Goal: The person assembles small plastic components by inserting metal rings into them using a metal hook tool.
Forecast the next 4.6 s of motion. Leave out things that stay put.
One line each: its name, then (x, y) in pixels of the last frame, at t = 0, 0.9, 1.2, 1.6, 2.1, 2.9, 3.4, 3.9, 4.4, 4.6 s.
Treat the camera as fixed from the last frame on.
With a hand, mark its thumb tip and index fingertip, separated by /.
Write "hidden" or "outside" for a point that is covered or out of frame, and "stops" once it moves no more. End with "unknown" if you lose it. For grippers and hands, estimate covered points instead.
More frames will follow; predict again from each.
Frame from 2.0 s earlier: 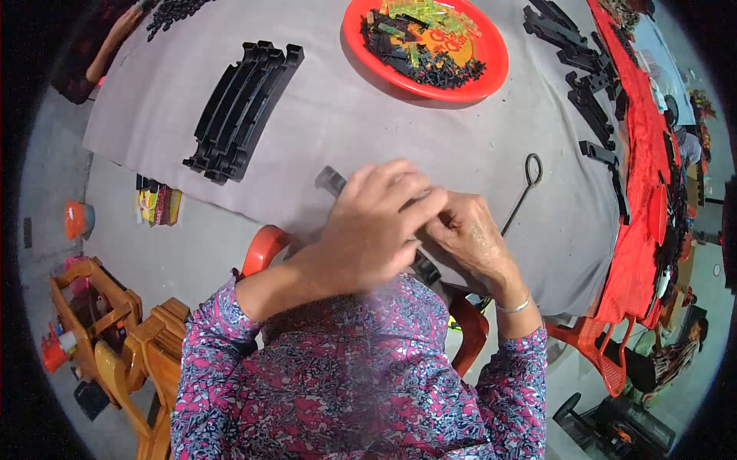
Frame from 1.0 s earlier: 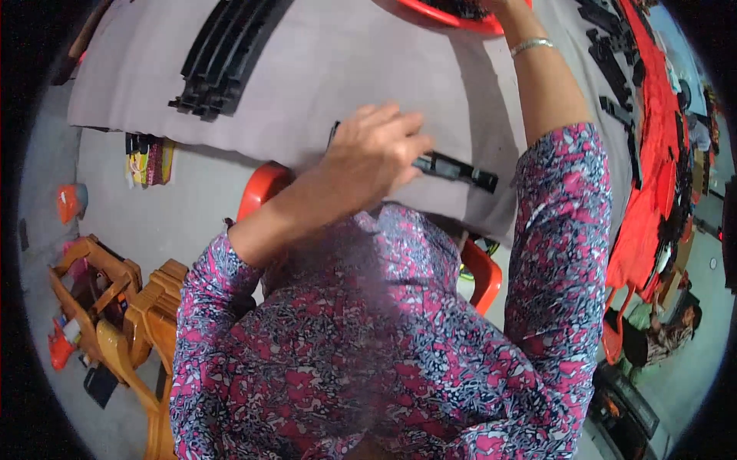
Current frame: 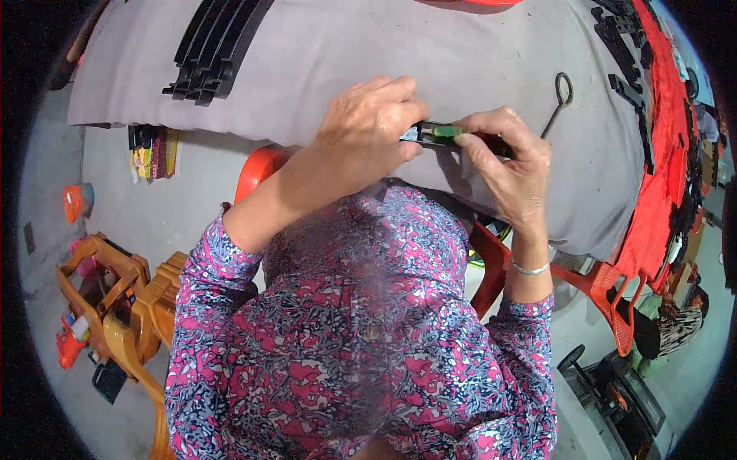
small translucent green insert: (446, 131) (438, 128) (438, 126) (441, 129) (441, 129) (441, 129) (437, 131) (430, 127) stops
left hand: (413, 145)/(419, 118) (418, 148)/(428, 114) (417, 144)/(434, 109) (413, 140)/(436, 107) (410, 139)/(443, 104) (408, 144)/(435, 101) (412, 142)/(440, 99) (394, 135)/(419, 108) (411, 142)/(436, 109) (419, 137)/(441, 105)
right hand: (462, 136)/(466, 127) (450, 135)/(459, 128) (446, 137)/(459, 122) (444, 146)/(466, 117) (434, 154)/(436, 141) (488, 149)/(493, 139) (446, 165)/(446, 140) (552, 108)/(567, 103) (550, 92)/(562, 81) (547, 95)/(549, 86)

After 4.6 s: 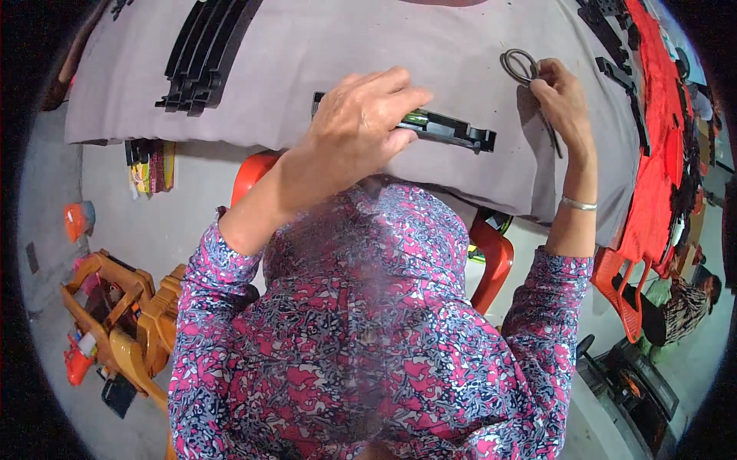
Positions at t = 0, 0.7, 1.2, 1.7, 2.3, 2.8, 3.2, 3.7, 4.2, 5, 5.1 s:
metal hook tool with loop handle: (539, 98) (519, 76) (510, 91) (520, 78) (535, 83) hidden hidden hidden hidden hidden hidden
small translucent green insert: (416, 117) (415, 116) (411, 118) (413, 117) (411, 124) (420, 127) (425, 130) stops
left hand: (407, 132)/(425, 98) (417, 139)/(423, 105) (418, 135)/(421, 111) (419, 137)/(419, 108) (382, 132)/(390, 87) (390, 147)/(398, 115) (392, 147)/(405, 116) (393, 143)/(403, 121) (395, 149)/(408, 117) stops
right hand: (534, 81)/(536, 73) (558, 35)/(539, 87) (524, 53)/(514, 101) (540, 43)/(519, 87) (524, 41)/(530, 47) outside outside outside outside outside outside

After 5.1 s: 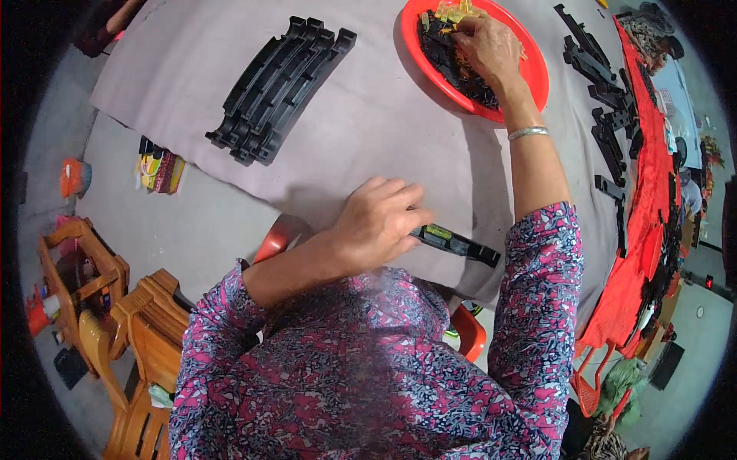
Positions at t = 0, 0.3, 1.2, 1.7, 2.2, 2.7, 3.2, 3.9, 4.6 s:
long black plastic housing: (426, 233) (427, 239) (439, 248) (439, 248) (434, 243) (431, 246) (432, 247) (445, 241) (451, 241)
small translucent green insert: (439, 231) (440, 236) (449, 247) (449, 247) (446, 241) hidden hidden hidden hidden
small flat black plastic piece: hidden hidden hidden (472, 225) (470, 247) (451, 242) (451, 241) (458, 238) hidden
left hand: (410, 242)/(427, 219) (413, 245)/(428, 226) (446, 220)/(471, 217) (454, 224)/(453, 224) (421, 242)/(438, 220) (426, 250)/(438, 232) (424, 253)/(446, 227) (416, 252)/(442, 245) (412, 252)/(440, 246)
right hand: (456, 33)/(460, 26) (489, 34)/(491, 32) (474, 206)/(462, 194) (481, 229)/(479, 225) (486, 245)/(485, 253) (469, 242)/(467, 253) (468, 245)/(472, 255) (475, 238)/(478, 241) (463, 251)/(479, 240)

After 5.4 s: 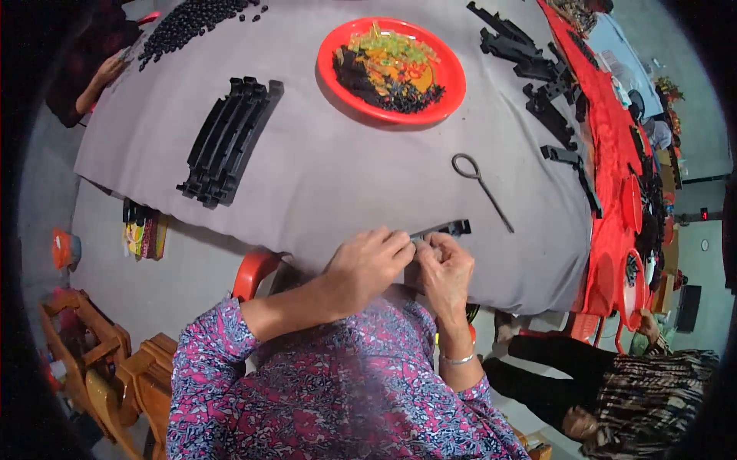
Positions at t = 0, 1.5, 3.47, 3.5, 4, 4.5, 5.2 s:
metal hook tool with loop handle: (485, 189) (494, 198) (478, 228) (476, 231) (483, 223) (490, 222) (490, 218)
left hand: (393, 268)/(407, 246) (387, 262)/(408, 245) (394, 262)/(414, 242) stops
right hand: (424, 244)/(424, 243) (491, 188)/(494, 186) (510, 199)/(485, 232) (506, 203)/(480, 237) (506, 202)/(484, 232) (525, 193)/(499, 226) (520, 188)/(495, 222)

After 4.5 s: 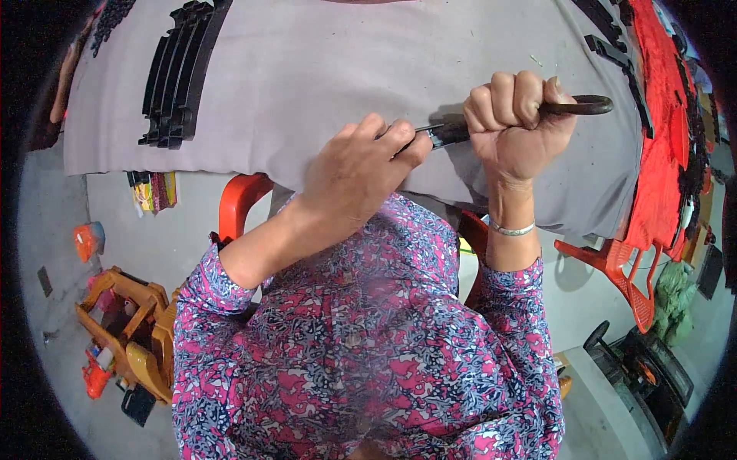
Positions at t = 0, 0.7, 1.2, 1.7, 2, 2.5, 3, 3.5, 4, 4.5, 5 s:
long black plastic housing: (417, 137) (416, 137) (399, 137) (396, 122) (396, 113) (412, 126) (412, 125) (409, 129) stops
metal hook tool with loop handle: (516, 115) (521, 115) (562, 136) (528, 146) (536, 135) (535, 127) (534, 119) (531, 114) (534, 117) (534, 119) (541, 126)
left hand: (397, 165)/(428, 138) (395, 160)/(421, 138) (375, 136)/(388, 130) (381, 121)/(400, 118) (407, 179)/(382, 86) (370, 148)/(399, 108) (407, 162)/(432, 140) (408, 158)/(431, 139) (409, 165)/(431, 143) (407, 169)/(429, 145) (409, 161)/(427, 141)
right hand: (566, 80)/(528, 121) (558, 74)/(523, 115) (597, 81)/(574, 122) (570, 99)/(548, 140) (594, 99)/(559, 135) unknown

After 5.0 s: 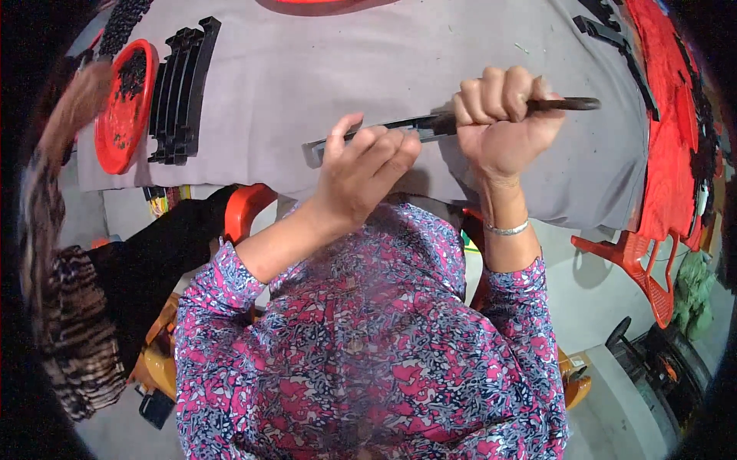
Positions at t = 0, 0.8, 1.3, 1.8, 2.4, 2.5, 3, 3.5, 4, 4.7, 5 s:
long black plastic housing: (397, 131) (408, 128) (255, 80) (212, 78) (216, 91) stops
metal hook tool with loop handle: (512, 109) (533, 82) (481, 85) (482, 79) (483, 78) (484, 78) (495, 98) stops
long black plastic housing: (599, 30) (599, 30) (599, 30) (599, 30) (599, 30) (599, 30) (599, 30) (599, 30) (620, 26) (397, 100) (385, 116)
left hand: (400, 161)/(415, 140) (389, 145)/(404, 113) (256, 102)/(239, 74) (217, 92)/(198, 62) (311, 106)/(307, 81) (313, 105)/(309, 82) (309, 114)/(309, 93) (309, 122)/(311, 102) (315, 127)/(308, 99) (354, 136)/(354, 99) (366, 139)/(361, 105)
right hand: (567, 81)/(517, 116) (597, 64)/(565, 88) (500, 36)/(501, 52) (501, 38)/(509, 46) (500, 41)/(510, 43) (503, 41)/(512, 43) (538, 39)/(540, 42) (597, 44)/(595, 26) (600, 26)/(605, 18) (448, 86)/(453, 88) (502, 90)/(519, 86)

